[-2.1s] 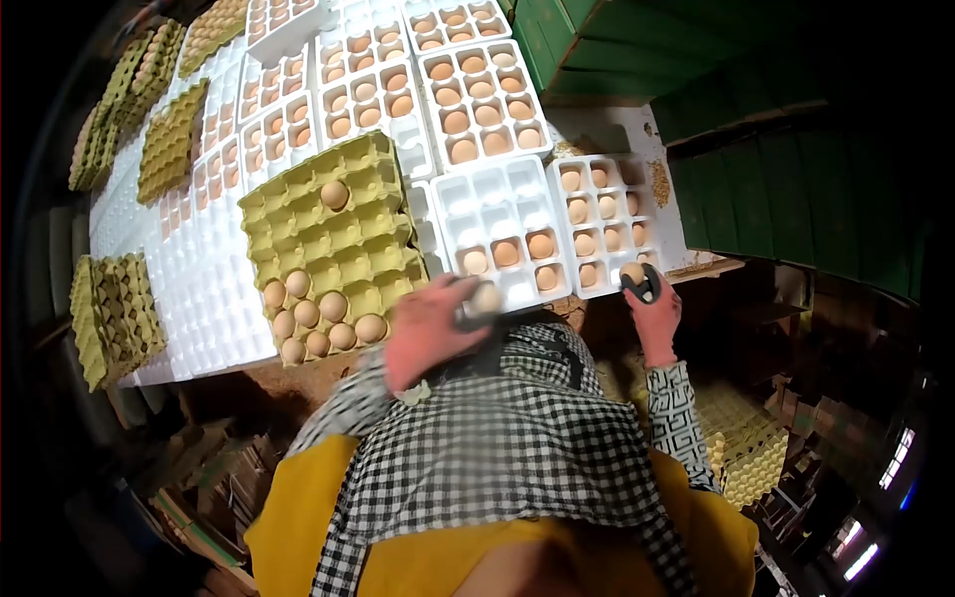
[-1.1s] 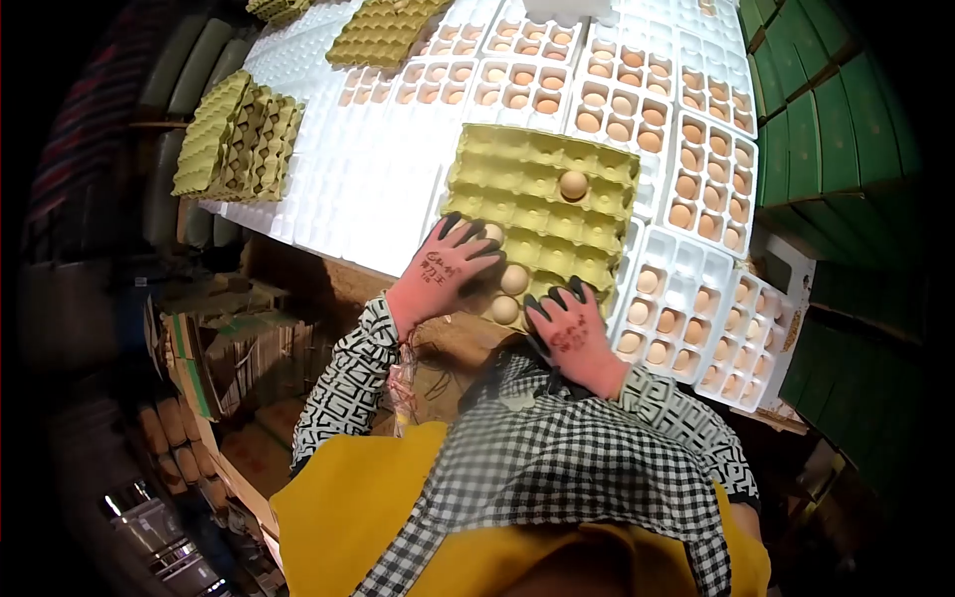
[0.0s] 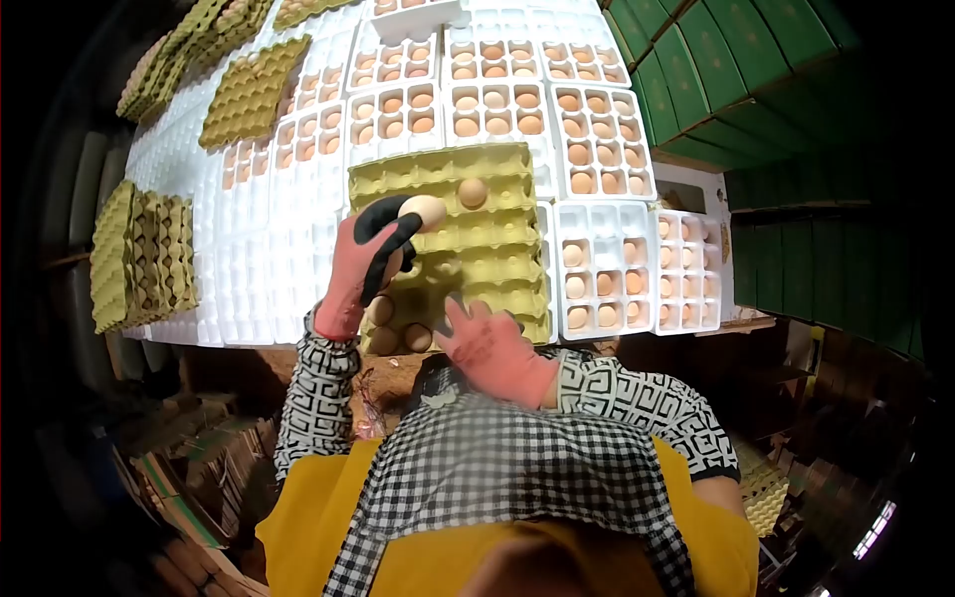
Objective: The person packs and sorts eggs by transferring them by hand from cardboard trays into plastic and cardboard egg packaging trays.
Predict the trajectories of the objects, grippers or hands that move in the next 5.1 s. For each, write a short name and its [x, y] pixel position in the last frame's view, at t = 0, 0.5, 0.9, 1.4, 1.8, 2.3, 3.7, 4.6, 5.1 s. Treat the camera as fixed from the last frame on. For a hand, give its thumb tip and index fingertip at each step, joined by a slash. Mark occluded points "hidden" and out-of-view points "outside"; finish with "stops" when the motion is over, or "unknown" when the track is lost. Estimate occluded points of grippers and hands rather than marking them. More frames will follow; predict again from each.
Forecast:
yellow-green cardboard egg tray: [451, 246] [451, 246] [451, 246] [443, 249] [436, 245] [328, 242] [307, 232] [307, 232] [309, 243]
brown egg: [472, 193] [472, 193] [472, 193] [472, 193] [468, 185] [327, 186] [293, 188] [315, 171] [324, 164]
brown egg: [377, 276] [377, 276] [377, 276] [377, 276] [365, 269] [272, 271] [240, 222] hidden hidden
brown egg: [380, 309] [380, 309] [380, 309] [380, 309] [364, 308] hidden [234, 266] hidden hidden
brown egg: [382, 340] [382, 340] [382, 340] [382, 340] [368, 342] [283, 326] [285, 321] hidden hidden
brown egg: [416, 337] [416, 337] [416, 337] [416, 337] [403, 341] [306, 321] [300, 292] hidden hidden
brown egg: [448, 334] [448, 334] [448, 334] [448, 334] [432, 340] [326, 316] hidden hidden hidden
left hand: [413, 217]/[416, 205] [590, 224]/[587, 206] [603, 238]/[627, 199] [348, 285]/[349, 273] [331, 262]/[348, 253] [274, 275]/[257, 266] [207, 238]/[227, 220] [384, 162]/[374, 125] [263, 247]/[243, 227]
right hand: [461, 347]/[445, 332] [624, 222]/[638, 194] [677, 229]/[686, 208] [534, 254]/[553, 212] [527, 254]/[541, 231] [369, 241]/[399, 209] [281, 334]/[282, 303] [482, 181]/[496, 150] [273, 182]/[278, 153]

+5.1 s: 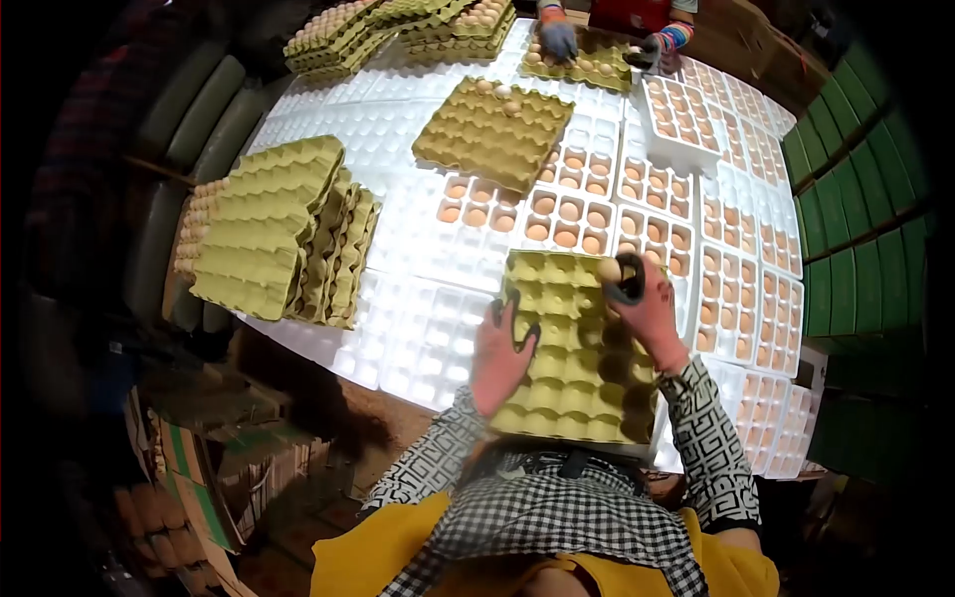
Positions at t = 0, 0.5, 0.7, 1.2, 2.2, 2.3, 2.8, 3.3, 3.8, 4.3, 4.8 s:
yellow-green cardboard egg tray: [576, 346] [570, 343] [581, 339] [284, 211] [271, 221] stops
yellow-green cardboard egg tray: hidden hidden hidden [484, 431] [579, 348] stops
brown egg: [609, 272] [477, 129] stops
brown egg: hidden hidden hidden hidden [548, 284] [548, 284] [587, 269] [570, 264] hidden hidden hidden
pale egg: hidden hidden hidden hidden [628, 292] [628, 292] [628, 292] [660, 292] [728, 366] [748, 353] hidden
left hand: [535, 333]/[510, 297] [516, 340]/[489, 310] [520, 330]/[505, 304] [269, 451]/[192, 429] [299, 309]/[264, 302] [451, 301]/[437, 268] [595, 266]/[594, 255] [578, 270]/[573, 261] [692, 301]/[684, 279] [701, 324]/[712, 297] [645, 348]/[660, 313]
right hand: [606, 286]/[621, 259] [585, 236]/[594, 199] [649, 356]/[680, 320] [382, 179]/[404, 148] [661, 343]/[672, 319] [660, 327]/[678, 301] [669, 292]/[668, 276] [654, 319]/[649, 294] [721, 384]/[738, 363] [726, 372]/[739, 349] [694, 381]/[719, 348]

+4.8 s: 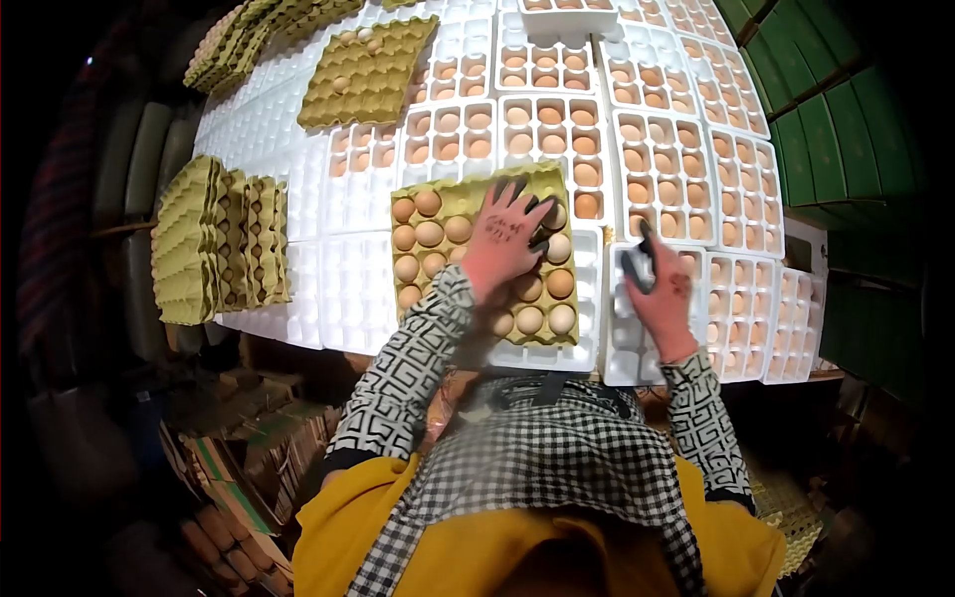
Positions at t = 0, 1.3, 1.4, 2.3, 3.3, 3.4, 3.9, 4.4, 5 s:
pale egg: [530, 319] [530, 319] [530, 319] [530, 319] [523, 316] [569, 308] hidden hidden hidden
pale egg: [561, 318] [561, 318] [561, 318] [561, 318] [561, 318] [561, 318] [559, 324] [608, 341] [666, 360]
brown egg: [501, 322] [501, 322] [501, 322] [501, 322] [481, 298] [479, 296] hidden hidden hidden
left hand: [544, 247]/[550, 202] [490, 274]/[492, 250] [493, 272]/[492, 251] [644, 333]/[652, 295] [496, 324]/[497, 306] [472, 314]/[474, 285] [448, 244]/[453, 224] [635, 400]/[638, 363] [583, 395]/[600, 377]
right hand: [618, 276]/[644, 230] [572, 295]/[568, 278] [576, 299]/[573, 273] [674, 353]/[692, 323] [533, 328]/[526, 306] [563, 342]/[572, 290] [573, 349]/[573, 326] [687, 372]/[707, 344] [670, 362]/[662, 335]

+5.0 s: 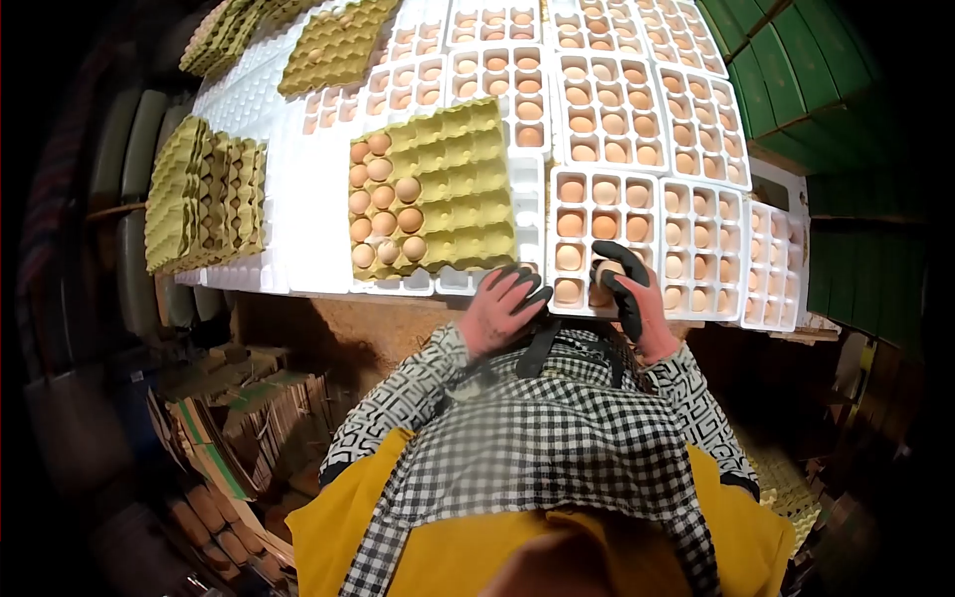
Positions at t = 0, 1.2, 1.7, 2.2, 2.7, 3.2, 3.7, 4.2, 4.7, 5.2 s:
yellow-green cardboard egg tray: [433, 191] [671, 208] stops
brown egg: [407, 190] [665, 201] [674, 205] [681, 199] hidden hidden hidden hidden hidden hidden
brown egg: [360, 200] [600, 189] [622, 197] [620, 194] hidden hidden hidden hidden hidden hidden
brown egg: [358, 175] [601, 154] [621, 163] [621, 163] [552, 138] [482, 120] hidden hidden hidden hidden
brown egg: [379, 143] [633, 127] [650, 141] [650, 141] [620, 116] [586, 91] hidden hidden hidden hidden
brown egg: [379, 169] [633, 163] [637, 164] [637, 164] [637, 164] [637, 164] [637, 164] [663, 168] [663, 197] [694, 251]
brown egg: [384, 222] [630, 229] [645, 224] [645, 224] [645, 224] [645, 224] [645, 224] [645, 224] [645, 226] [586, 199]
pale egg: [363, 255] [594, 260] [611, 256] stops
pale egg with feather: [388, 252] [627, 264] [641, 262] stops
brown egg: [413, 248] [660, 271] [670, 269] [670, 269] [670, 269] [670, 269] [670, 269] [670, 269] [670, 269] [681, 265]
left hand: [526, 319]/[540, 296] [598, 222]/[584, 213] [620, 236]/[599, 192] [615, 218]/[619, 177] [622, 185]/[619, 151] [489, 129]/[467, 108] [451, 166]/[447, 141] [611, 150]/[620, 114] [648, 218]/[632, 193] [590, 204]/[579, 188]
right hand: [611, 271]/[601, 245] [755, 262]/[764, 244] [671, 250]/[693, 217] [677, 213]/[687, 174] [657, 147]/[654, 133] [600, 102]/[605, 86] [496, 165]/[492, 136] [652, 157]/[669, 145] [679, 195]/[681, 171] [693, 285]/[698, 250]

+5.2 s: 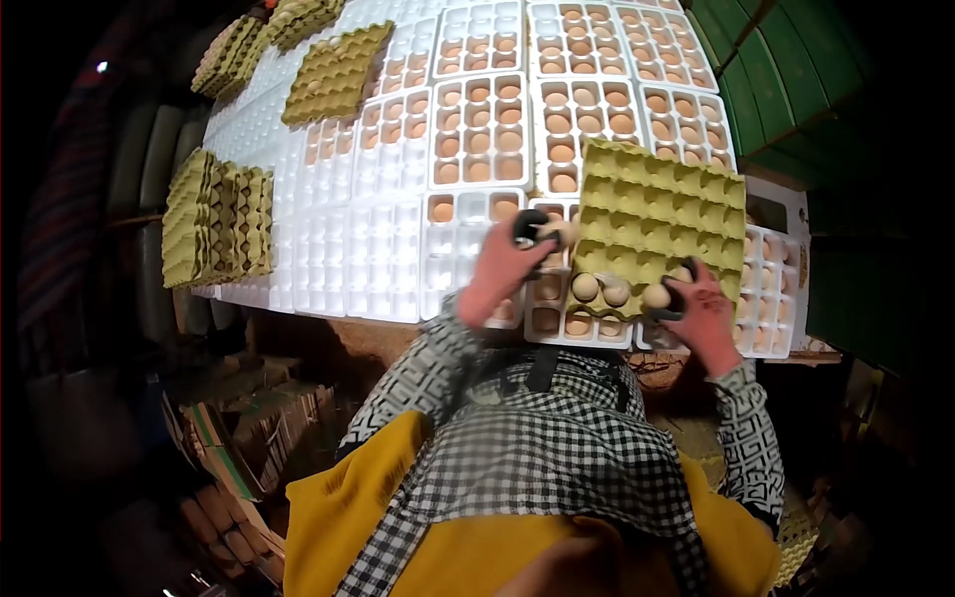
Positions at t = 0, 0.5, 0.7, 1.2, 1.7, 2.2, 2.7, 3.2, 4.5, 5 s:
yellow-green cardboard egg tray: [185, 218] [185, 218] [185, 218] [185, 218] [185, 218] [185, 218] [185, 218] [185, 218] [579, 228] [680, 239]
yellow-green cardboard egg tray: [657, 231] [657, 231] [657, 231] [657, 231] [657, 231] [657, 231] [671, 236] [709, 222] hidden hidden
stack of empty cardboard egg trays: hidden hidden hidden hidden hidden hidden hidden [170, 262] [553, 243] [676, 246]
pale egg: [585, 287] [585, 287] [585, 287] [585, 287] [518, 278] hidden hidden hidden hidden hidden
pale egg with feather: [615, 291] [615, 291] [615, 291] [621, 287] [616, 292] [454, 286] [454, 275] hidden hidden hidden
left hand: [554, 241]/[545, 225] [416, 216]/[409, 200] [482, 216]/[489, 185] [549, 301]/[567, 258] [512, 293]/[510, 265] [442, 321]/[435, 300] [434, 310]/[437, 292] [342, 278]/[331, 258] [274, 177]/[306, 136] [314, 271]/[334, 262]
right hand: [669, 316]/[675, 280] [470, 262]/[484, 230] [468, 272]/[479, 242] [616, 290]/[635, 263] [624, 313]/[619, 274] [462, 310]/[459, 259] [722, 274]/[763, 255] [721, 325]/[749, 302] [637, 372]/[647, 340] [691, 328]/[712, 335]

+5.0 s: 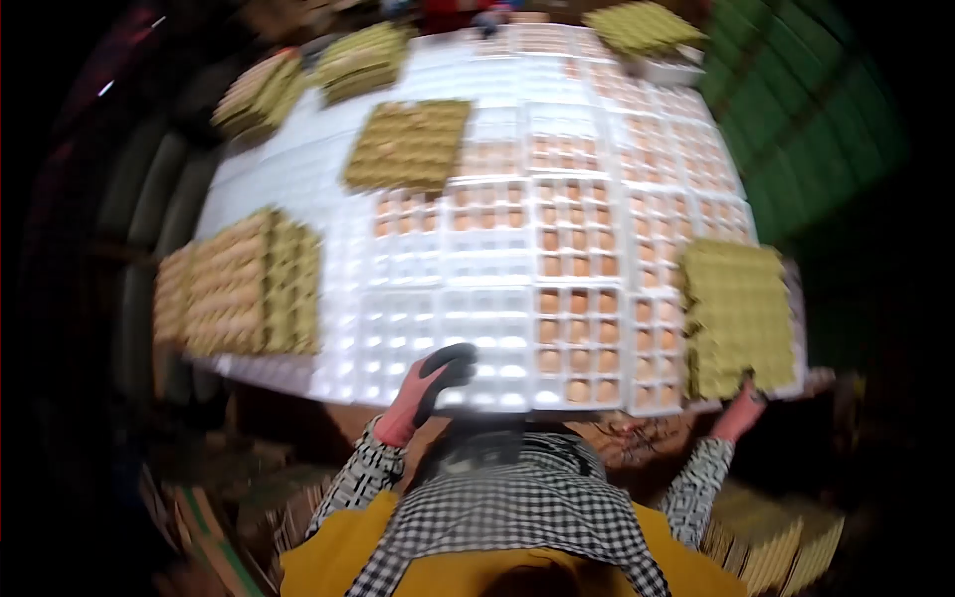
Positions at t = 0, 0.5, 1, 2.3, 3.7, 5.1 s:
yellow-green cardboard egg tray: [737, 316] [715, 317] [715, 317] [715, 317] [715, 317] hidden
stack of empty cardboard egg trays: [731, 322] [708, 324] [708, 324] [708, 324] [708, 324] hidden
brown egg: hidden [203, 285] [231, 207] hidden hidden hidden
brown egg: hidden hidden [210, 236] [446, 264] hidden hidden
left hand: [456, 359]/[469, 350] [206, 287]/[203, 266] [201, 245]/[207, 226] [191, 238]/[195, 229] [366, 265]/[362, 239] [219, 249]/[217, 241]
right hand: [747, 380]/[758, 382] [337, 284]/[338, 252] [231, 203]/[233, 195] [438, 281]/[455, 262] [434, 253]/[442, 227] [199, 198]/[207, 197]

